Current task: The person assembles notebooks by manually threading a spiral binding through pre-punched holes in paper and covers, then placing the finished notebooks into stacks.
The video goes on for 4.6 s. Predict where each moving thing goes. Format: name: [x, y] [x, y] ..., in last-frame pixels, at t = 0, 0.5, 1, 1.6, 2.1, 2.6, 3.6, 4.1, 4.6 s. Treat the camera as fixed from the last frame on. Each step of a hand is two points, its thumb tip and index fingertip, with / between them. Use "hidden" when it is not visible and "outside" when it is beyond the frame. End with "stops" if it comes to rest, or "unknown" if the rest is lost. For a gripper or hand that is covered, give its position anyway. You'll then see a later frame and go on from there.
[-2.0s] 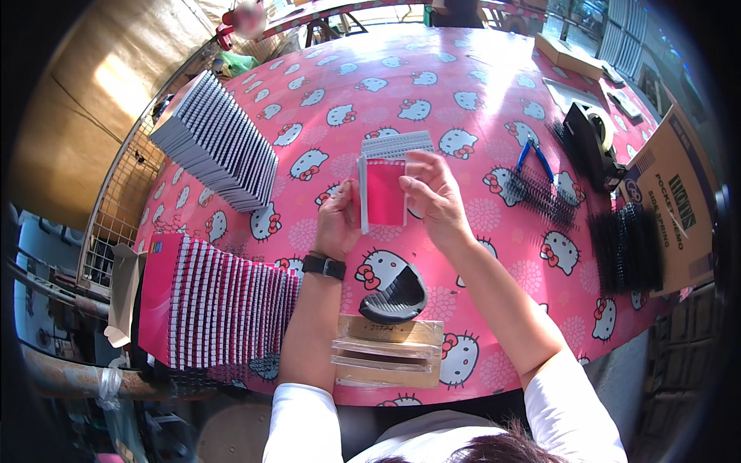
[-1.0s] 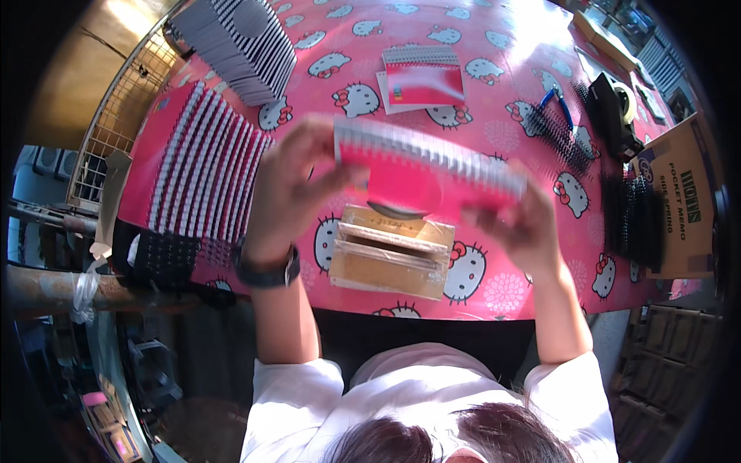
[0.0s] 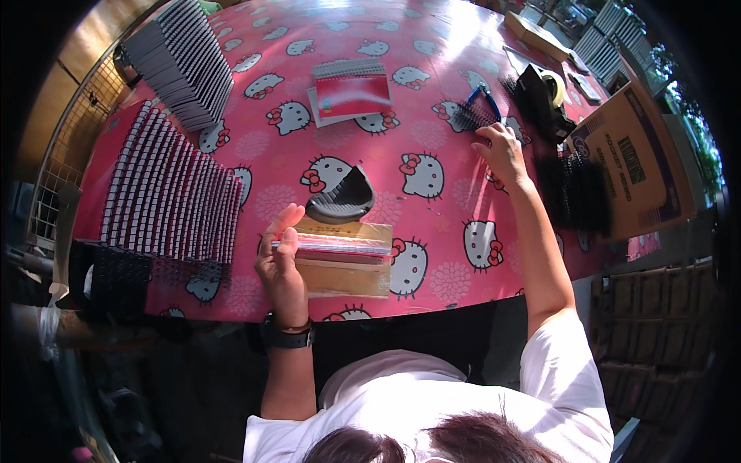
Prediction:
black curved rubber pad: [343, 198] [343, 198] [343, 198] [343, 198] [343, 198] [342, 202] [388, 217] [391, 225] [403, 215]
black spiral coil: hidden [482, 139] [436, 237] [427, 244] [422, 253] [426, 271] [419, 258] [415, 265] [419, 269]
left hand: [286, 230]/[291, 208] [305, 230]/[279, 202] [397, 256]/[377, 213] [392, 251]/[382, 214] [396, 254]/[384, 214] [387, 267]/[391, 253] [343, 262]/[331, 239] [368, 264]/[365, 246] [372, 267]/[366, 254]
right hand: [475, 142]/[478, 132] [469, 137]/[474, 131] [431, 245]/[418, 224] [425, 254]/[402, 241] [424, 258]/[398, 235] [358, 215]/[351, 174] [426, 246]/[394, 223] [427, 233]/[391, 222] [441, 221]/[401, 210]

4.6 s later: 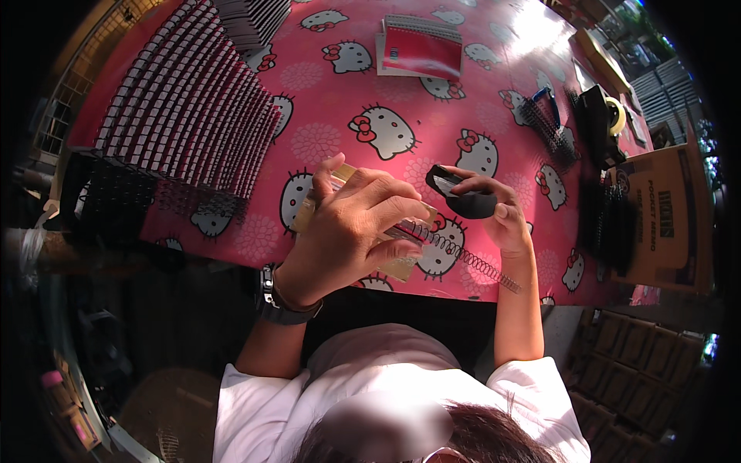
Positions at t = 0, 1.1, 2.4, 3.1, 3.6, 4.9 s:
pink pocket notebook: [373, 210] [366, 204] [389, 207] [371, 214] [94, 75] [123, 60]
black curved rubber pad: [461, 193] [431, 196] [415, 157] stops
black spiral coil: [465, 256] [447, 249] [408, 206] [371, 201] [93, 77] hidden
left hand: [416, 239]/[413, 224] [359, 211]/[320, 160] [399, 215]/[389, 193] [394, 210]/[374, 182] [94, 99]/[80, 94] [374, 77]/[366, 53]
right hand: [499, 212]/[454, 187] [463, 236]/[432, 192] [406, 227]/[413, 190] [403, 211]/[394, 187] outside [446, 79]/[464, 64]

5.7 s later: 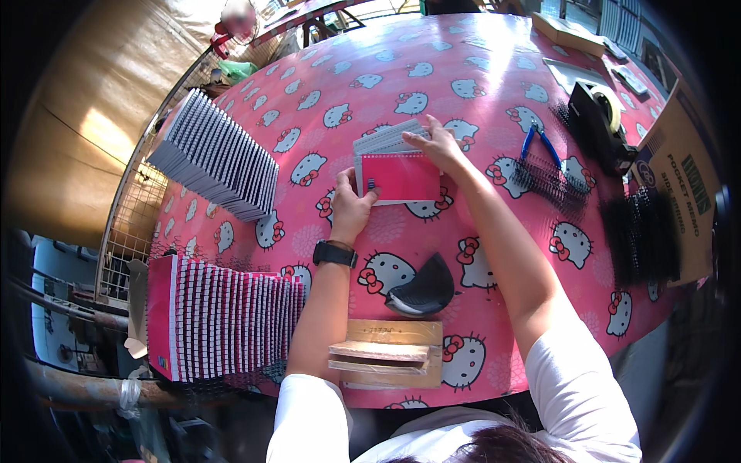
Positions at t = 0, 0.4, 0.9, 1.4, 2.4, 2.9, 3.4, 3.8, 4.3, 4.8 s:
pink pocket notebook: [401, 178] [403, 186] [399, 189] [393, 189] [396, 192] [394, 275] [382, 359] [387, 355] [398, 343] [394, 343]
black spiral coil: hidden hidden hidden hidden hidden hidden hidden hidden [555, 196] [492, 344]
left hand: [378, 188]/[358, 171] [377, 196]/[346, 158] [378, 195]/[356, 171] [374, 197]/[354, 175] [376, 195]/[352, 167] [351, 287]/[331, 252] [344, 357]/[333, 325] [341, 346]/[343, 321] [353, 328]/[350, 304] [441, 358]/[443, 347]
right hand: [402, 137]/[429, 116] [426, 154]/[432, 128] [431, 195]/[437, 164] [430, 200]/[431, 162] [420, 196]/[422, 178] [442, 298]/[444, 271] [437, 355]/[440, 325] [494, 261]/[486, 249] [548, 178]/[548, 170] [483, 347]/[470, 338]

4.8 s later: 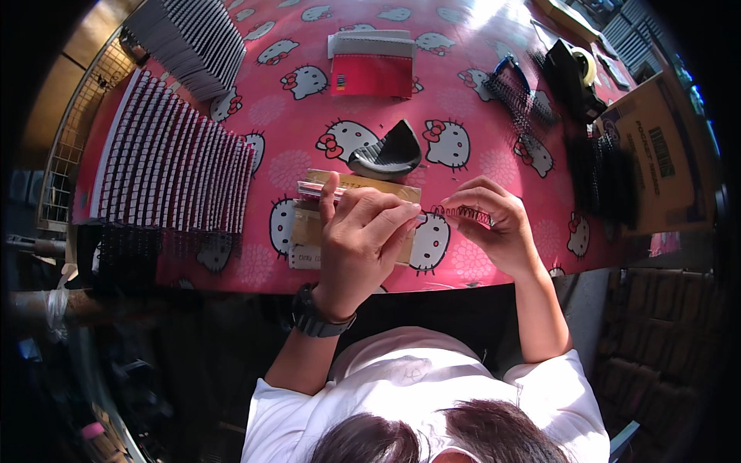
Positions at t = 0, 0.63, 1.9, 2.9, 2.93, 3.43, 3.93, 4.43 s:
pink pocket notebook: [359, 201] [358, 202] [364, 211] [353, 208] [360, 207] [364, 212] [375, 218] [369, 219]
black curved rubber pad: [388, 153] [388, 153] [435, 168] [400, 191] [399, 169] [386, 163] [399, 171] [399, 171]
slotted wooden holder: [354, 216] [354, 216] [352, 227] [360, 228] [361, 225] [370, 226] [355, 226] [355, 226]
black spiral coil: [465, 214] [453, 215] [453, 252] [409, 231] [404, 219] [370, 212] [392, 217] [370, 215]
left hand: [410, 224]/[415, 207] [406, 218]/[411, 210] [424, 248]/[423, 212] [346, 217]/[317, 174] [346, 217]/[318, 174] [344, 216]/[316, 176] [381, 219]/[368, 210] [380, 219]/[370, 218]
right hand: [454, 220]/[443, 202] [443, 227]/[440, 214] [445, 188]/[426, 163] [413, 200]/[400, 175] [401, 190]/[397, 166] [387, 186]/[381, 157] [377, 227]/[389, 202] [393, 219]/[395, 203]

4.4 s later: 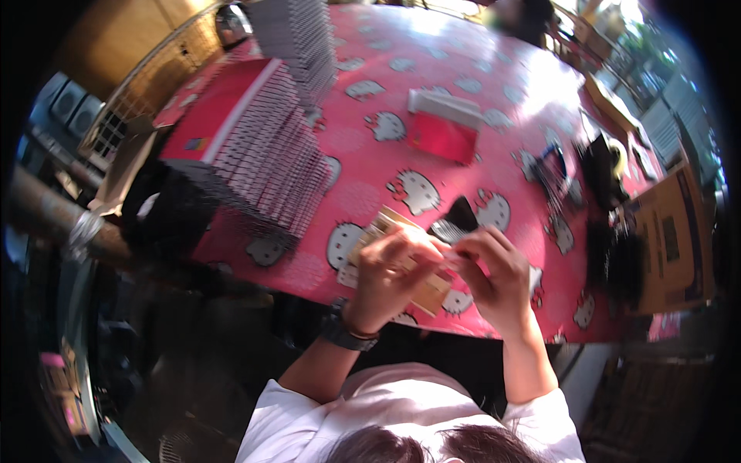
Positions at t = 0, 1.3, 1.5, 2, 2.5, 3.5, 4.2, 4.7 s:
pink pocket notebook: [434, 255] [217, 106] [221, 100] stops
pink pocket notebook: [442, 138] [442, 138] [442, 138] [449, 139] [446, 135] [451, 119] [452, 119] [454, 125]
black spiral coil: [446, 249] [234, 106] [234, 99] hidden hidden hidden hidden hidden
left hand: [440, 258]/[434, 254] [147, 142]/[160, 118] [168, 240]/[159, 183] [435, 159]/[448, 146] [449, 160]/[457, 137] [454, 131]/[454, 119] [457, 130]/[456, 119] [452, 123]/[463, 102]
right hand: [451, 260]/[457, 247] [278, 44]/[275, 43] [386, 99]/[388, 85] [487, 154]/[485, 145] [481, 152]/[480, 137] [483, 146]/[481, 129] [481, 145]/[479, 130] [468, 149]/[471, 132]

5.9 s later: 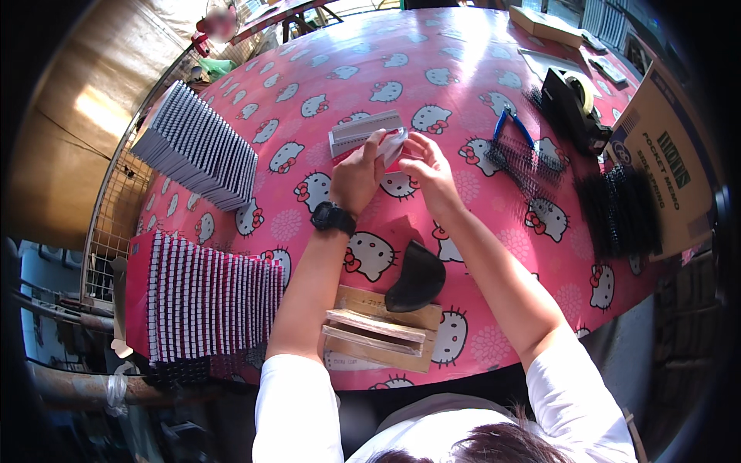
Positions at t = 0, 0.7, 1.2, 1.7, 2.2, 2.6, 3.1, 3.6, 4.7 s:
pink pocket notebook: [376, 154] [361, 160] [386, 321] [379, 330] [385, 324] [391, 325] [388, 323] [377, 332] [373, 319]
black spiral coil: hidden hidden hidden hidden hidden hidden [533, 202] [478, 326] [468, 365]
left hand: [381, 159]/[379, 131] [332, 167]/[276, 142] [350, 323]/[342, 306] [352, 324]/[334, 275] [350, 306]/[347, 282] [354, 302]/[359, 304] [342, 301]/[349, 290] [341, 315]/[312, 281] [434, 346]/[432, 330]
right hand: [401, 160]/[410, 133] [387, 169]/[371, 161] [435, 344]/[434, 349] [431, 339]/[441, 310] [416, 318]/[409, 311] [524, 192]/[534, 176] [539, 204]/[531, 173] [471, 339]/[457, 311] [445, 312]/[433, 274]

